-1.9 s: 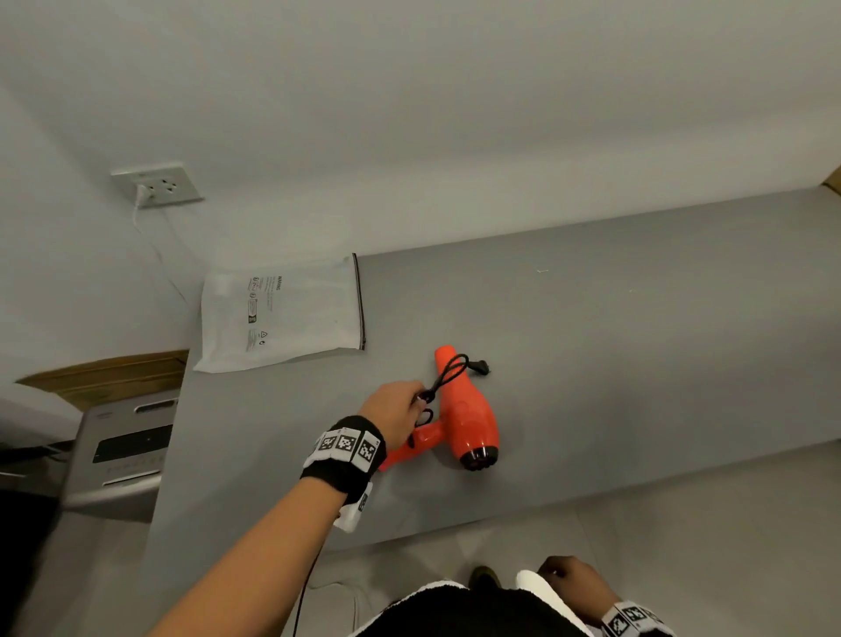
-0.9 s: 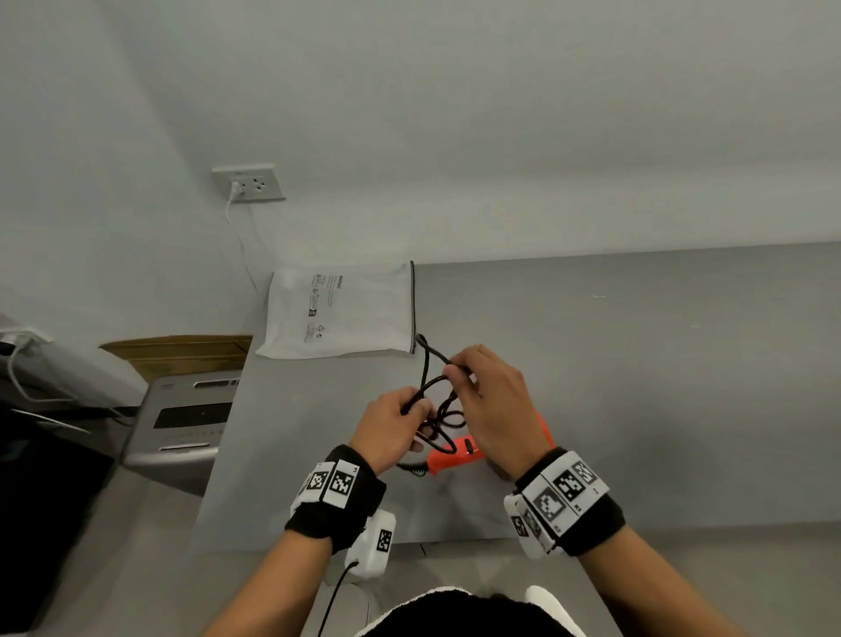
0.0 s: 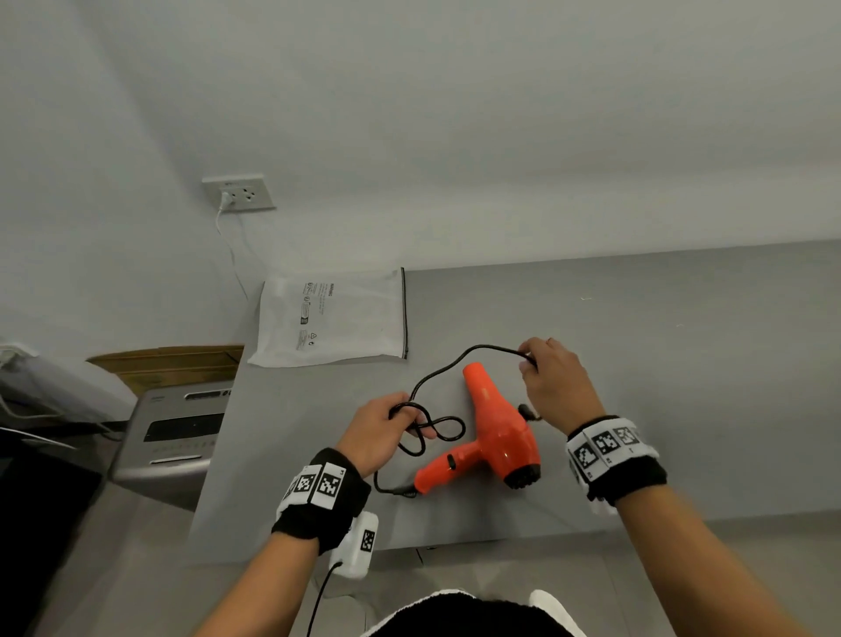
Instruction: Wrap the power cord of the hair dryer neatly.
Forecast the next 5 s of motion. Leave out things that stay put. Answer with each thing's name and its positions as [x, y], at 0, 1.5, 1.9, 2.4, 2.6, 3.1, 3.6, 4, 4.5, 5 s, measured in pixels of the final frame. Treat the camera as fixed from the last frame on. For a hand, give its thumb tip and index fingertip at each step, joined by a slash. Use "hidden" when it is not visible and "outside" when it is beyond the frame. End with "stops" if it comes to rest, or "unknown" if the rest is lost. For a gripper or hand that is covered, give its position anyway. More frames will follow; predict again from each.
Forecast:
orange hair dryer: [501, 436] [501, 436] [501, 436] [473, 458] [436, 476] [468, 478] [465, 473] [464, 480] [458, 477] [455, 475]
black power cord: [428, 401] [421, 386] [420, 338] [507, 293] [516, 273] [459, 376] [469, 395] [502, 380] [452, 404] [460, 396]
left hand: [411, 409]/[418, 422] [382, 348]/[406, 366] [400, 368]/[397, 381] [404, 354]/[404, 389] [406, 344]/[404, 382] [432, 333]/[464, 347] [464, 341]/[485, 340] [488, 354]/[469, 404] [481, 358]/[471, 410] [470, 367]/[483, 352]
right hand: [523, 364]/[518, 357] [457, 377]/[444, 336] [452, 337]/[446, 344] [569, 257]/[587, 269] [587, 258]/[604, 277] [451, 408]/[466, 420] [481, 395]/[477, 390] [490, 380]/[477, 389] [466, 377]/[463, 377] [478, 426]/[479, 424]

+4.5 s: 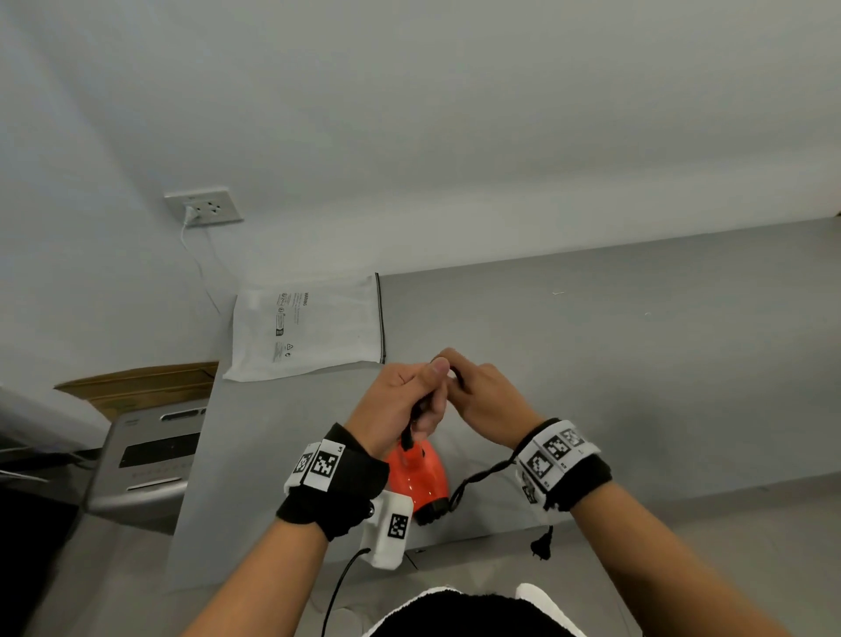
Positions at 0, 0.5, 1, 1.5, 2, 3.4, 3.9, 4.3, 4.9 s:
orange hair dryer: [417, 474] [420, 473] [419, 476] [414, 475] [405, 479] [432, 477] [427, 470] [434, 472] [427, 475]
black power cord: [423, 405] [430, 396] [457, 394] [449, 381] [443, 378] [435, 374] [419, 373] [442, 388] [444, 391]
left hand: [446, 357]/[440, 409] [439, 366]/[452, 351] [463, 382]/[466, 413] [438, 370]/[415, 418] [424, 360]/[424, 397] [422, 348]/[403, 401] [430, 360]/[439, 334] [446, 355]/[459, 385] [437, 366]/[415, 410]
right hand: [436, 377]/[434, 378] [448, 424]/[450, 422] [467, 384]/[468, 384] [446, 378]/[447, 388] [461, 396]/[465, 408] [437, 372]/[432, 375] [446, 443]/[446, 439] [472, 367]/[453, 342] [433, 374]/[445, 389]

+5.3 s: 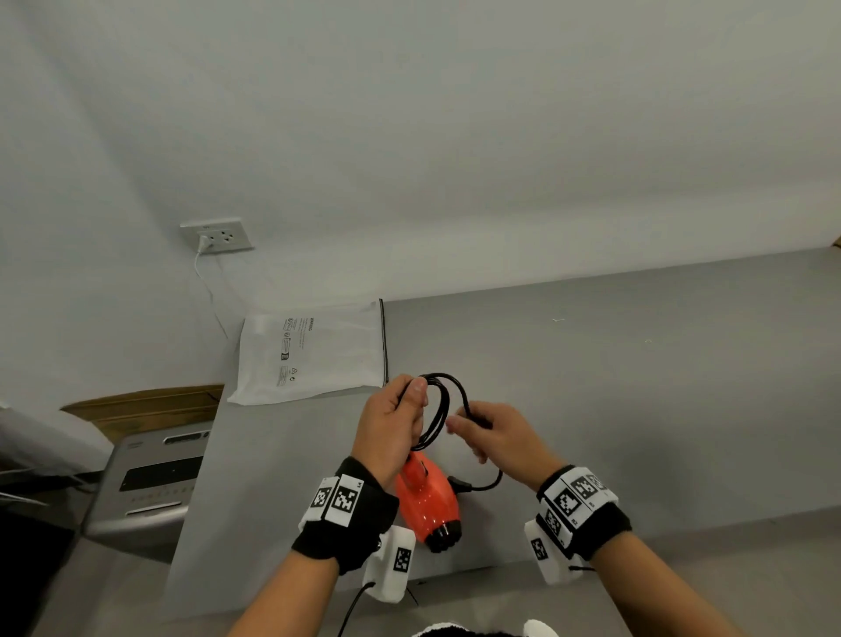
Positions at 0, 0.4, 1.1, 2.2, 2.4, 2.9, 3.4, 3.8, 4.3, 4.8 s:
left hand: [419, 381]/[422, 409] [410, 376]/[414, 402] [409, 374]/[421, 392] [422, 381]/[439, 400] [418, 377]/[435, 397] [414, 372]/[430, 393] [412, 371]/[416, 394] [427, 368]/[440, 389] stops
right hand: [452, 421]/[459, 436] [493, 484]/[487, 491] [461, 406]/[450, 407] [452, 442]/[429, 383] [435, 436]/[427, 390] [448, 454]/[451, 459] [570, 438]/[566, 442] [475, 402]/[476, 406] [450, 419]/[453, 409] [439, 448]/[431, 447]

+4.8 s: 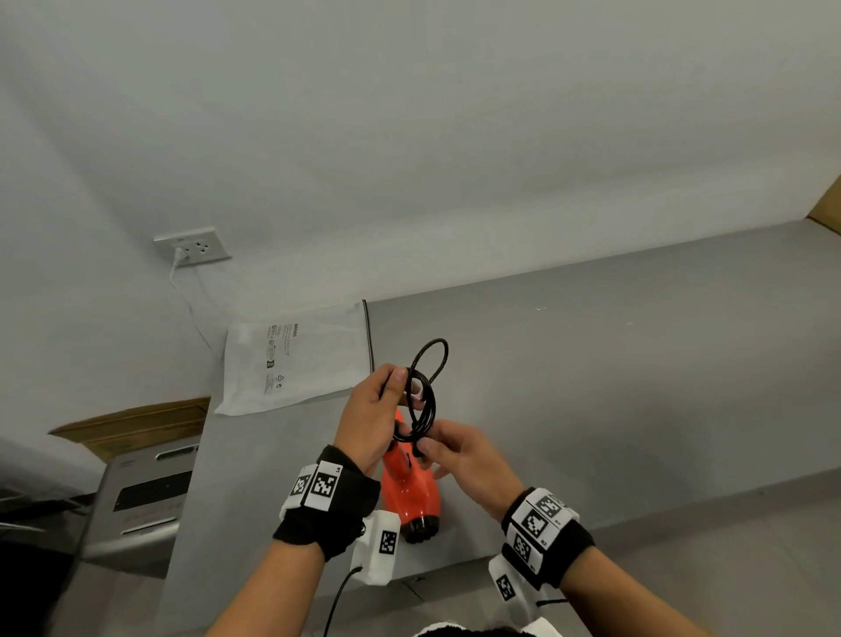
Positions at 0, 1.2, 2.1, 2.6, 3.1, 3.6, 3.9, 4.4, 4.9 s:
orange hair dryer: [410, 489] [399, 467] [396, 470] [415, 453] [416, 457] [409, 465] [408, 468] [417, 467] [421, 470]
black power cord: [420, 401] [411, 394] [423, 387] [435, 368] [416, 390] [416, 388] [421, 393] [420, 397] [427, 388]
left hand: [400, 369]/[415, 387] [387, 348]/[402, 368] [377, 385]/[393, 375] [321, 396]/[320, 379] [306, 337]/[321, 332] [413, 367]/[396, 394] [418, 365]/[398, 357] [387, 353]/[401, 333] [411, 357]/[402, 328]
right hand: [421, 444]/[413, 443] [483, 400]/[492, 401] [428, 372]/[425, 374] [450, 354]/[449, 351] [418, 365]/[419, 382] [419, 357]/[411, 372] [432, 361]/[416, 363] [428, 371]/[427, 378] [416, 422]/[420, 354]

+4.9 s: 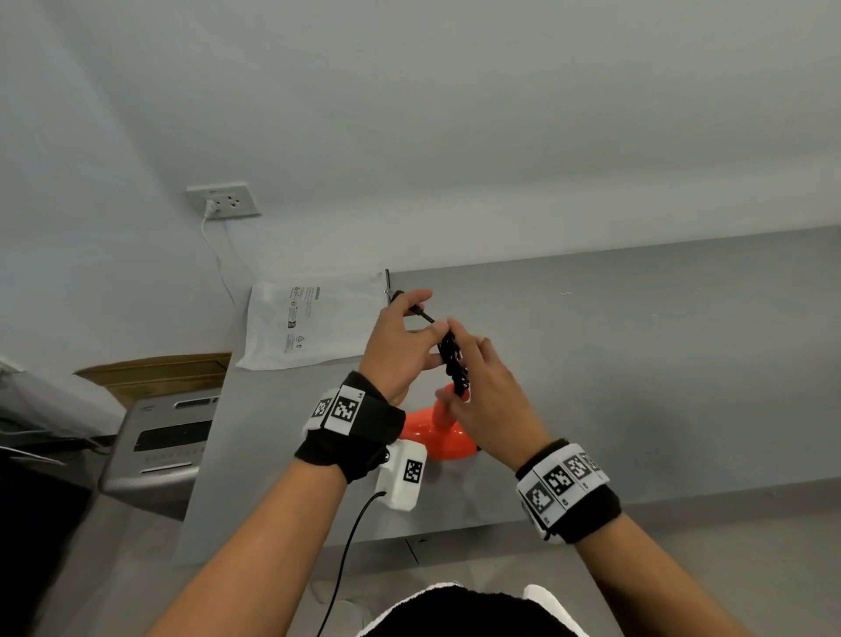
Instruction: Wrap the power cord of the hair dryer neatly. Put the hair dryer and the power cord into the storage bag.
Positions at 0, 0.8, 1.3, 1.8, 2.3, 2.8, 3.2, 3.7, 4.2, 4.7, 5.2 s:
orange hair dryer: [442, 433] [428, 433] [430, 434] [428, 446] stops
black power cord: [451, 357] [526, 398] [526, 414] stops
translucent white zip storage bag: [314, 320] [314, 320] [314, 320] [314, 320] [314, 320] [333, 318] [356, 315] [401, 309] [411, 303] [438, 306] [439, 305]
left hand: [441, 323]/[433, 294] [452, 454]/[448, 426] [456, 444]/[452, 426] unknown
right hand: [441, 387]/[450, 320] [530, 411]/[531, 388] [532, 427]/[545, 412] unknown

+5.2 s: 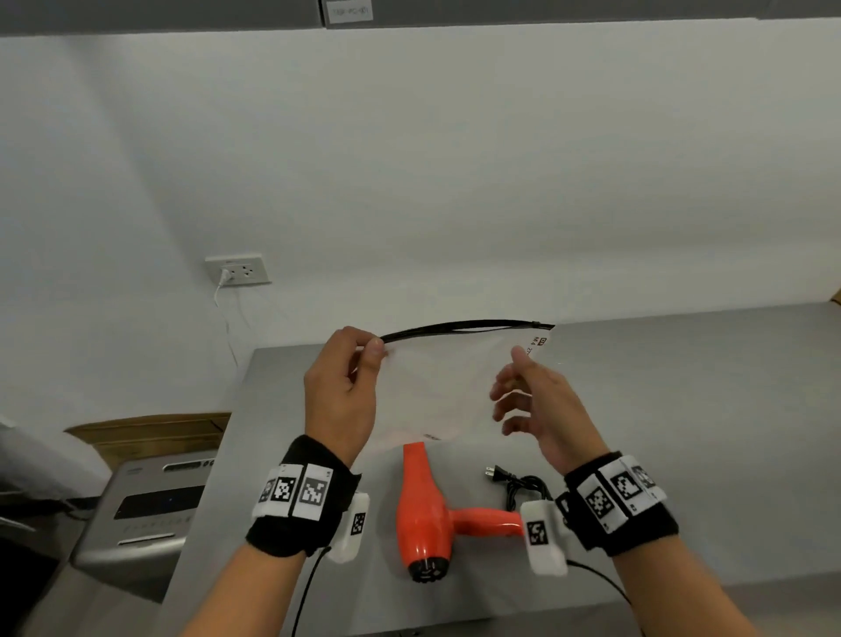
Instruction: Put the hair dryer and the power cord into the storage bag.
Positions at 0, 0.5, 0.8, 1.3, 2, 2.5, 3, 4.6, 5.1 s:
orange hair dryer: [426, 520] [426, 520] [426, 520] [426, 520] [426, 520] [451, 454] [434, 432] [471, 410] [466, 476]
black power cord: [524, 490] [524, 490] [524, 490] [520, 487] [515, 483] [532, 556] [526, 580] [522, 501] [506, 529]
translucent white zip storage bag: [440, 387] [426, 439] [427, 441] [391, 439] [363, 466] [329, 461] [328, 448] [485, 428] [466, 467]
left hand: [373, 340]/[378, 353] [436, 413]/[427, 430] [399, 411]/[401, 412] [403, 437]/[403, 440] [392, 451]/[390, 456] [362, 449]/[363, 453] [380, 426]/[380, 428] [479, 546]/[475, 540] [503, 419]/[507, 377]
right hand: [515, 348]/[505, 377] [454, 407]/[458, 429] [481, 427]/[478, 444] [479, 469]/[478, 484] [482, 551]/[488, 500] [494, 518]/[504, 507] [476, 497]/[447, 507] [498, 447]/[490, 454] [488, 486]/[466, 483]

